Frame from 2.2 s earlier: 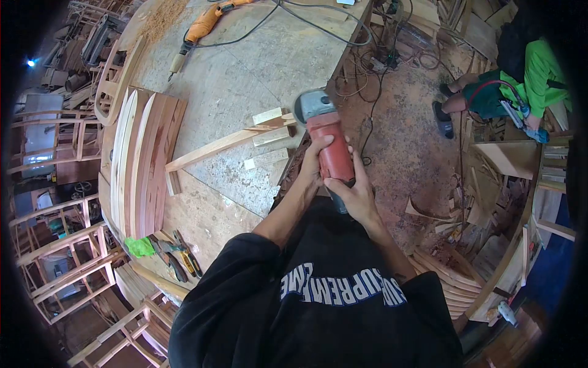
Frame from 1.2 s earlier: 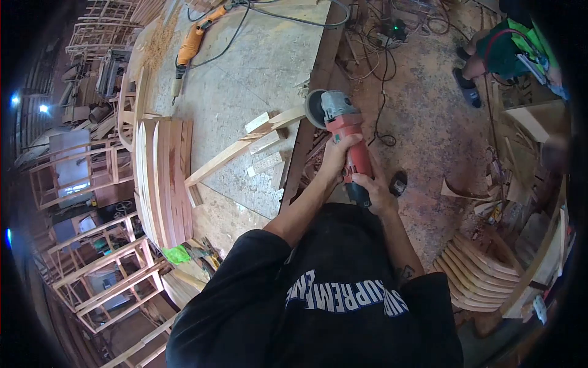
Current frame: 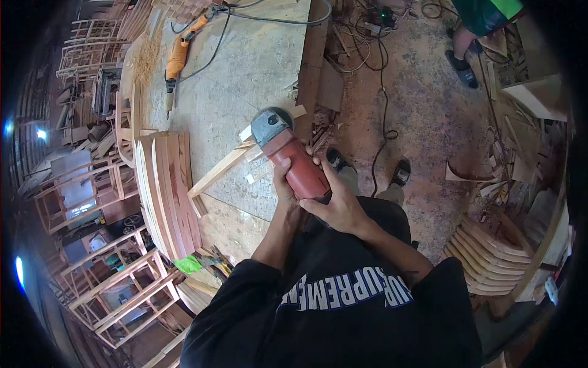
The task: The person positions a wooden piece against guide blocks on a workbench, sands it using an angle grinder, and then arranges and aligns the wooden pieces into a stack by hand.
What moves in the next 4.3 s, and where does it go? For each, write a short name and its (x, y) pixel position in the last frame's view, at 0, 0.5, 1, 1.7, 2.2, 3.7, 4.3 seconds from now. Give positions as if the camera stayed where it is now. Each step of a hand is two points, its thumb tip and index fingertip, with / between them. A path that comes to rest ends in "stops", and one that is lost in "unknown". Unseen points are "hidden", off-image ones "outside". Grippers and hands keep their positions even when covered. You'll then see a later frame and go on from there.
red angle grinder: (291, 161) (336, 139) (336, 140) (357, 147) (323, 159) (353, 145) (357, 141)
left hand: (286, 161)/(303, 142) (336, 128)/(342, 128) (340, 131)/(343, 130) (361, 137)/(361, 137) (324, 157)/(334, 146) unknown
right hand: (305, 202)/(322, 150) (344, 172)/(344, 142) (349, 173)/(345, 145) (366, 176)/(362, 151) (331, 202)/(346, 156) (363, 176)/(359, 152) (367, 171)/(361, 151)

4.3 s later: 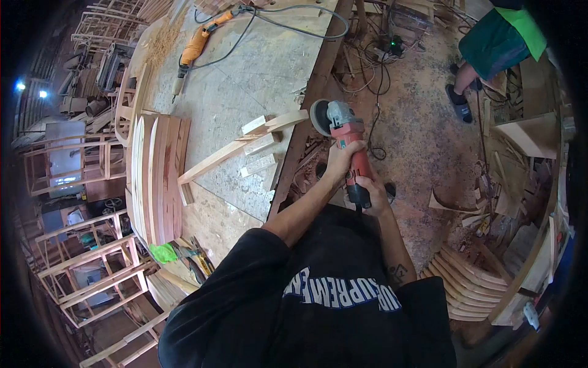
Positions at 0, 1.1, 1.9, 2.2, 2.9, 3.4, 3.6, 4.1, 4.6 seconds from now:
red angle grinder: (352, 149) (330, 146) (308, 153) (334, 149) (325, 147) (289, 154) (317, 145) (278, 156) (222, 212)
left hand: (359, 141)/(358, 141) (337, 140)/(339, 140) (311, 146)/(320, 141) (337, 144)/(341, 143) (328, 141)/(335, 139) (288, 146)/(304, 138) (318, 137)/(328, 135) (272, 154)/(291, 140) (210, 224)/(221, 191)
right hand: (358, 177)/(354, 160) (335, 181)/(337, 157) (313, 187)/(326, 153) (333, 184)/(344, 152) (323, 183)/(334, 155) (295, 189)/(314, 148) (316, 181)/(329, 150) (284, 195)/(302, 149) (266, 156)/(271, 129)

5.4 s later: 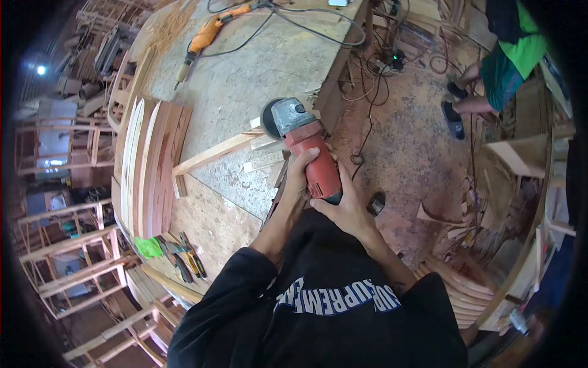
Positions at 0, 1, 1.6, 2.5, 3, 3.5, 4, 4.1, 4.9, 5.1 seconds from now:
red angle grinder: (311, 155) (353, 143) (362, 148) (360, 145) (351, 140) (355, 141) (362, 147) (362, 147) (358, 143) (349, 141)
left hand: (314, 150)/(324, 145) (363, 143)/(361, 141) (371, 144)/(369, 145) (367, 140)/(367, 142) (360, 137)/(359, 138) (364, 138)/(362, 140) (369, 141)/(367, 144) (369, 142)/(367, 144) (366, 141)/(365, 142) (357, 138)/(358, 139)
right hand: (311, 201)/(336, 154) (353, 182)/(361, 154) (359, 180)/(365, 160) (355, 176)/(363, 157) (348, 176)/(356, 154) (353, 175)/(359, 154) (357, 174)/(362, 159) (358, 175)/(363, 159) (353, 178)/(362, 158) (345, 178)/(358, 154)

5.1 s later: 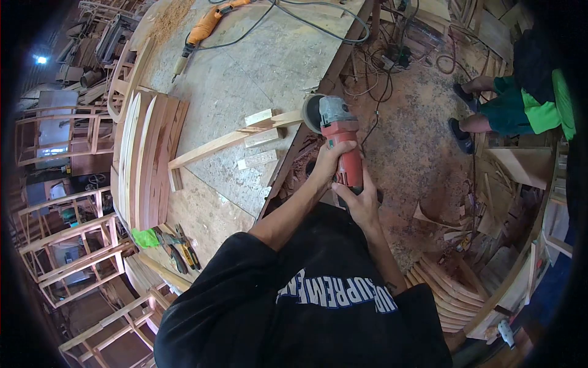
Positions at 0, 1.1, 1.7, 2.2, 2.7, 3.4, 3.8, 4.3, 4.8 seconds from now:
red angle grinder: (344, 145) (326, 150) (355, 158) (300, 163) (348, 151) (303, 161) (335, 152) (358, 160) (330, 153)
left hand: (352, 142)/(353, 143) (330, 146)/(335, 145) (363, 158)/(362, 157) (300, 159)/(314, 152) (356, 145)/(354, 146) (307, 157)/(319, 150) (341, 147)/(344, 147) (367, 157)/(364, 155) (340, 151)/(342, 149)
right hand: (337, 184)/(352, 159) (321, 192)/(347, 154) (347, 196)/(359, 171) (302, 205)/(331, 160) (343, 186)/(355, 160) (305, 203)/(334, 160) (329, 191)/(349, 159) (351, 197)/(360, 173) (324, 199)/(346, 162)

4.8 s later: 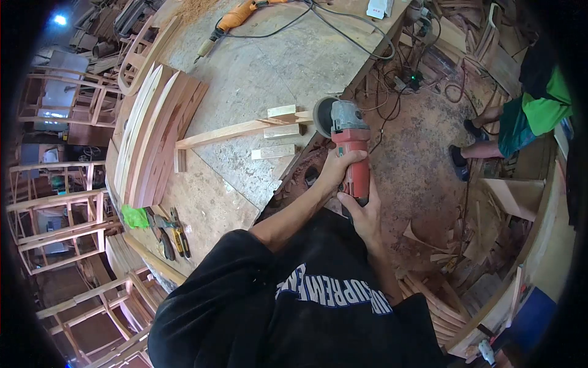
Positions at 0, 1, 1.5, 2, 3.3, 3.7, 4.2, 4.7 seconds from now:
red angle grinder: (353, 154) (344, 149) (299, 149) (314, 144) (385, 139) (353, 85) (335, 52) (323, 33)
left hand: (363, 152)/(362, 152) (347, 144)/(356, 147) (297, 140)/(317, 138) (316, 139)/(332, 140) (395, 129)/(397, 134) (365, 76)/(360, 77) (349, 44)/(344, 49) (335, 32)/(319, 46)
right hand: (342, 196)/(365, 164) (333, 190)/(361, 159) (294, 187)/(326, 149) (304, 185)/(338, 150) (382, 218)/(401, 168) (356, 123)/(366, 92) (358, 70)/(357, 63) (353, 55)/(346, 24)

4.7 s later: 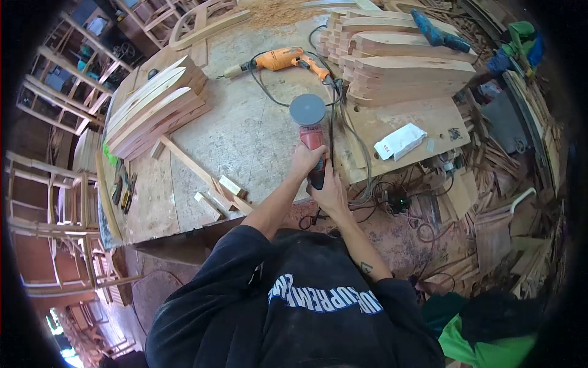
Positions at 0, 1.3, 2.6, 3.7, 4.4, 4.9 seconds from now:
red angle grinder: (313, 143) (235, 124) stops
curved wooden piece: (202, 175) (202, 175) (154, 137) (153, 114) (156, 113) (159, 112)
left hand: (324, 150)/(306, 148) (89, 275)/(100, 271) (101, 163)/(103, 163) (109, 151)/(109, 150) (114, 154)/(111, 152) (115, 154)/(112, 151)
right hand: (311, 187)/(332, 153) (237, 217)/(241, 202) (183, 121)/(190, 108) (187, 91)/(193, 83) (194, 96)/(201, 89) (202, 96)/(209, 84)

